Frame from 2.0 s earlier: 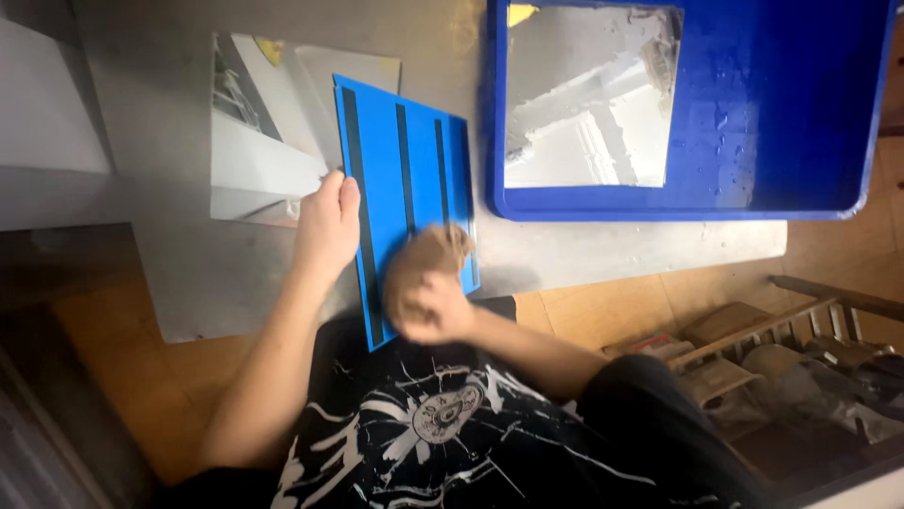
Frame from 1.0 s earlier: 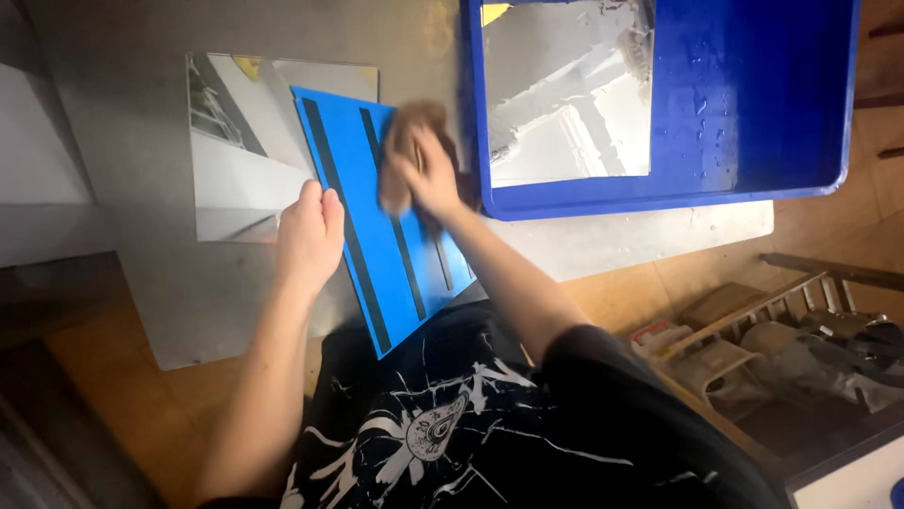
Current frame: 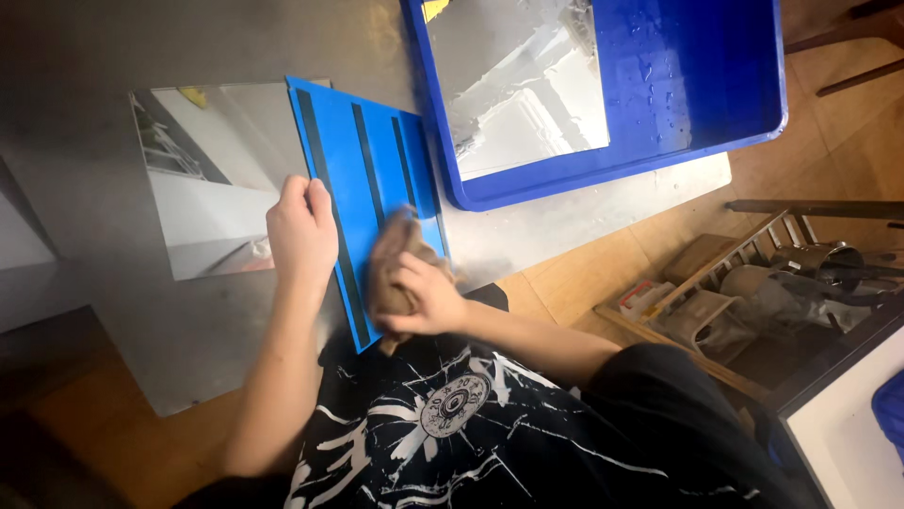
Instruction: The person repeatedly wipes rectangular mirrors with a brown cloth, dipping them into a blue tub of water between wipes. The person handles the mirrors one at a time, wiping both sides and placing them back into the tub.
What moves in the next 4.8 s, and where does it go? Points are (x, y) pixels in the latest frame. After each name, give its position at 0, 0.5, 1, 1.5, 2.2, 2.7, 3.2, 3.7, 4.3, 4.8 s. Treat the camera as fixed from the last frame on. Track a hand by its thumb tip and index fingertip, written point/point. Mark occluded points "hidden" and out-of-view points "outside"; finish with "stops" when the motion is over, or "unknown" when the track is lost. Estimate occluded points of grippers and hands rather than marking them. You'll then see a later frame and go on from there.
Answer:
brown cloth: (400, 273) (448, 240) (361, 234) (432, 196) (563, 137) (547, 174) (374, 178) (323, 86) (412, 100) (476, 139)
square mirror with blue back: (370, 201) (344, 204) (287, 169) (354, 112) (419, 124) (377, 207) (341, 216) (309, 220) (297, 218) (335, 213)
left hand: (316, 179)/(313, 201) (294, 180)/(292, 198) (308, 156)/(304, 174) (360, 92)/(372, 120) (310, 152)/(341, 152) (350, 241)/(400, 240) (334, 238)/(386, 231) (315, 230)/(369, 218) (298, 231)/(353, 213) (225, 252)/(280, 228)
right hand: (389, 323)/(392, 286) (435, 251)/(450, 227) (329, 239)/(355, 212) (386, 162)/(407, 160) (542, 111)/(548, 115) (533, 161)/(533, 155) (381, 289)/(369, 258) (320, 155)/(316, 104) (417, 162)/(418, 135) (476, 142)/(467, 153)

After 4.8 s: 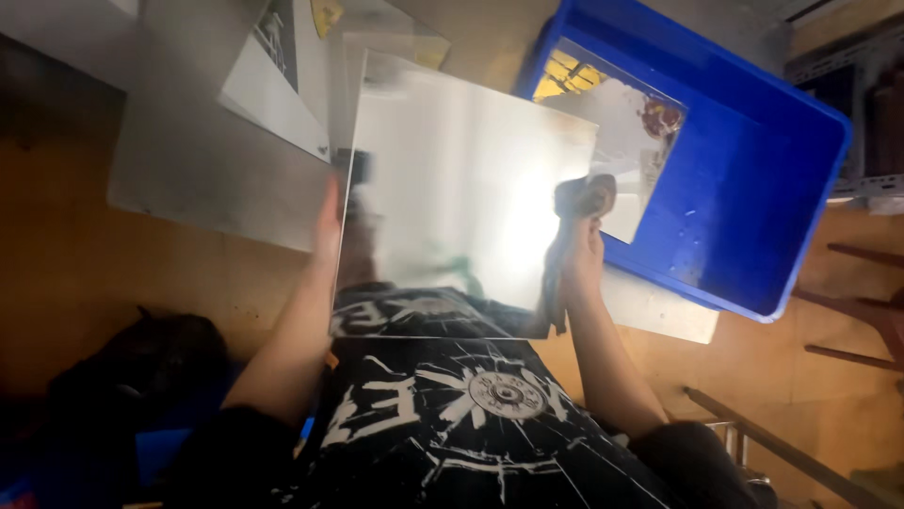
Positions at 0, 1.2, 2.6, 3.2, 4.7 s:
brown cloth: (579, 212) (469, 155) (511, 106) (526, 207) (641, 241)
square mirror with blue back: (459, 205) (396, 149) (392, 133) (249, 107) (249, 107)
square mirror with blue back: (621, 141) (621, 141) (621, 141) (621, 141) (531, 140)
left hand: (341, 180)/(399, 188) (312, 53)/(311, 70) (337, 51)/(313, 40) (507, 203)/(518, 193) (491, 160)/(466, 143)
right hand: (580, 214)/(563, 218) (459, 140)/(456, 150) (536, 104)/(536, 98) (564, 210)/(552, 201) (654, 227)/(643, 228)

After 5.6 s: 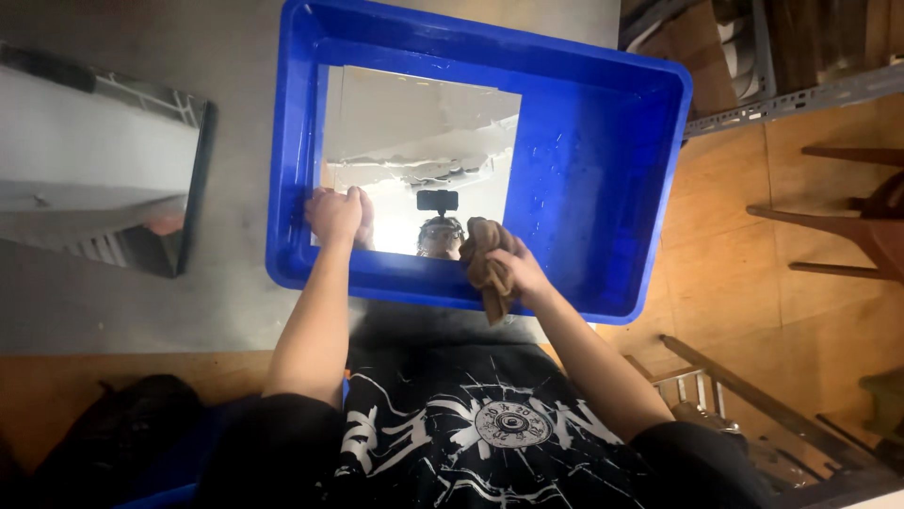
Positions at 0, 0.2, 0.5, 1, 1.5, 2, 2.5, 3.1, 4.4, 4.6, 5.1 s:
brown cloth: (487, 263) (496, 255) (505, 255) (492, 257) (504, 270) (551, 348) (554, 362) (540, 365) (631, 316) (643, 312) (545, 285)
square mirror with blue back: (421, 163) (422, 159) (430, 155) (432, 159) (436, 172) (502, 203) (522, 216) (479, 217) (459, 203) (459, 200) (493, 186)
left hand: (354, 190)/(336, 198) (352, 187)/(332, 190) (352, 184)/(336, 188) (351, 196)/(337, 192) (346, 213)/(348, 202) (449, 184)/(448, 174) (525, 156)/(529, 131) (508, 259)/(484, 193) (481, 206)/(475, 139) (489, 208)/(480, 138) (517, 210)/(506, 161)
right hand: (493, 252)/(493, 234) (502, 244)/(500, 228) (511, 237)/(499, 235) (492, 242)/(488, 234) (502, 257)/(497, 247) (559, 349)/(540, 327) (570, 338)/(552, 342) (558, 341)/(529, 348) (673, 295)/(646, 290) (682, 291)/(657, 289) (561, 303)/(567, 253)

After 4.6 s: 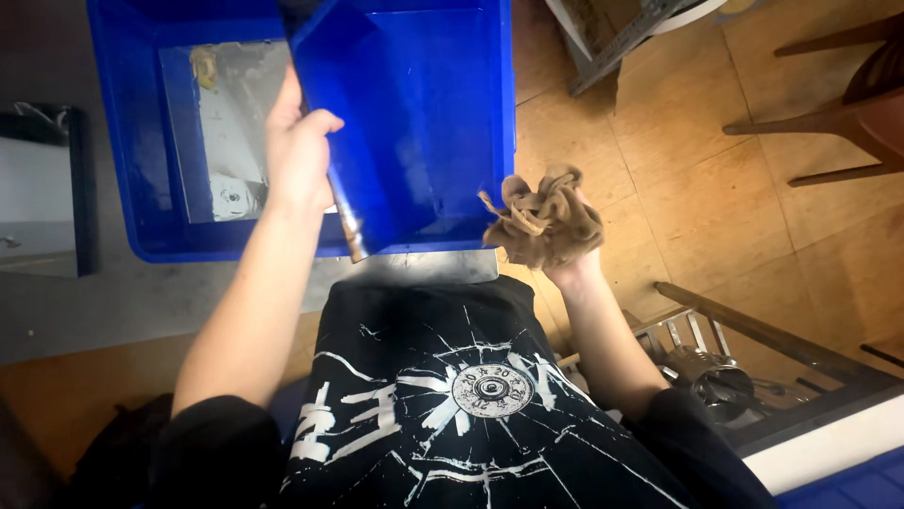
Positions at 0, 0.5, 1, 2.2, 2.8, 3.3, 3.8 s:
brown cloth: (544, 219) (417, 201) (390, 112) (411, 102) (342, 187) (350, 165) (305, 100)
square mirror with blue back: (339, 134) (376, 110) (399, 134) (407, 143) (268, 133) (192, 117) (209, 123)
left hand: (340, 125)/(309, 44) (375, 124)/(355, 71) (370, 133)/(367, 105) (393, 184)/(399, 144) (278, 237)/(266, 186) (226, 230)/(216, 185) (220, 243)/(223, 198)
right hand: (580, 189)/(552, 191) (433, 215)/(441, 164) (387, 141)/(396, 88) (403, 123)/(424, 81) (352, 227)/(346, 168) (363, 212)/(360, 159) (312, 150)/(301, 85)

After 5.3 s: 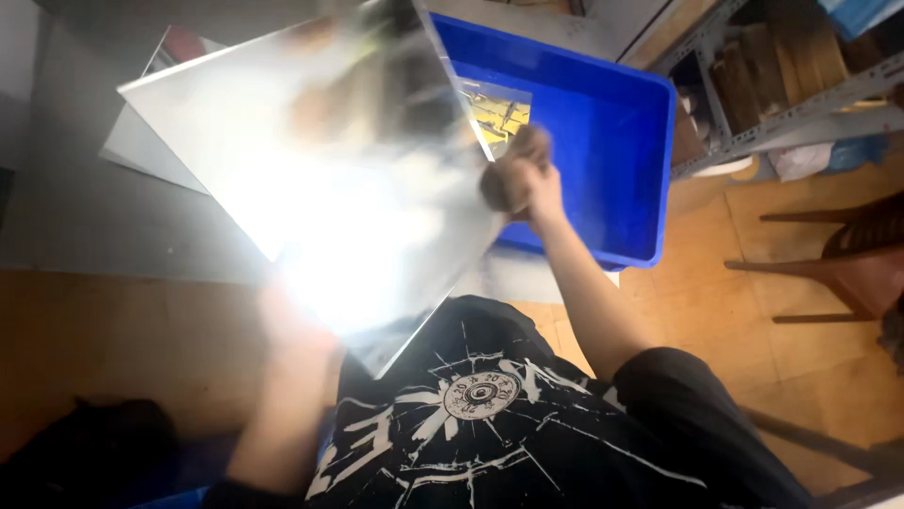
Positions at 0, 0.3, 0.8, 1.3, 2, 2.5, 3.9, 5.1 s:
brown cloth: (514, 167) (575, 167) (479, 205) (423, 232) (357, 275) (393, 231) (389, 234) (417, 311)
square mirror with blue back: (325, 170) (423, 185) (387, 231) (396, 205) (319, 204) (367, 236) (335, 180) (373, 200)
left hand: (300, 250)/(330, 227) (312, 225)/(330, 218) (281, 249)/(302, 265) (352, 205)/(358, 221) (321, 211)/(313, 219) (342, 218)/(325, 234) (337, 187)/(325, 199) (350, 161)/(336, 181)
right hand: (511, 160)/(511, 154) (563, 146)/(558, 127) (473, 221)/(466, 188) (413, 241)/(416, 224) (343, 287)/(364, 231) (389, 213)/(400, 195) (382, 230)/(392, 212) (414, 315)/(417, 293)

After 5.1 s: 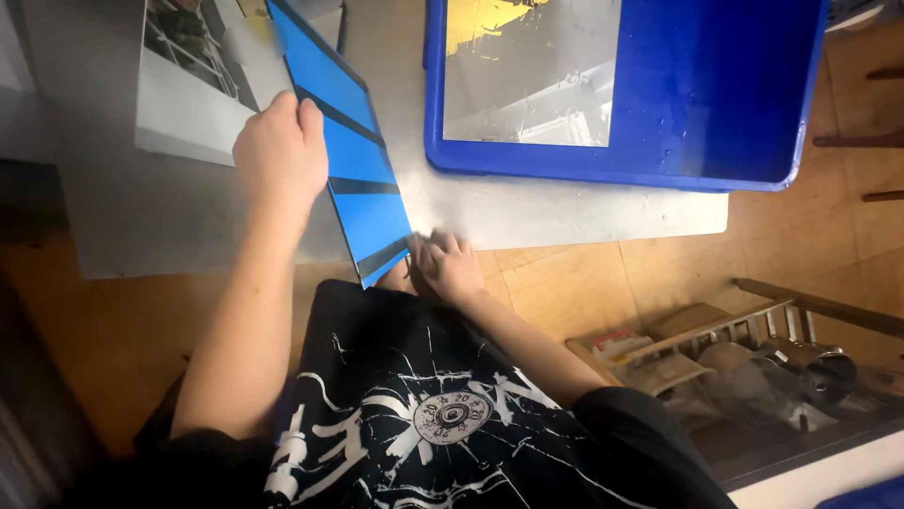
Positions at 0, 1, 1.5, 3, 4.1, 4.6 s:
brown cloth: (428, 262) (450, 299) (456, 342) (328, 160) (333, 160) (432, 294)
square mirror with blue back: (346, 148) (410, 158) (451, 208) (224, 136) (229, 122) (242, 116)
left hand: (308, 102)/(299, 130) (335, 71)/(336, 94) (395, 115)/(406, 108) (102, 93)/(106, 95) (142, 100)/(124, 91) (167, 114)/(141, 98)
right hand: (425, 266)/(426, 241) (431, 280)/(445, 275) (453, 320)/(461, 312) (300, 123)/(321, 134) (312, 118)/(337, 127) (447, 254)/(441, 258)

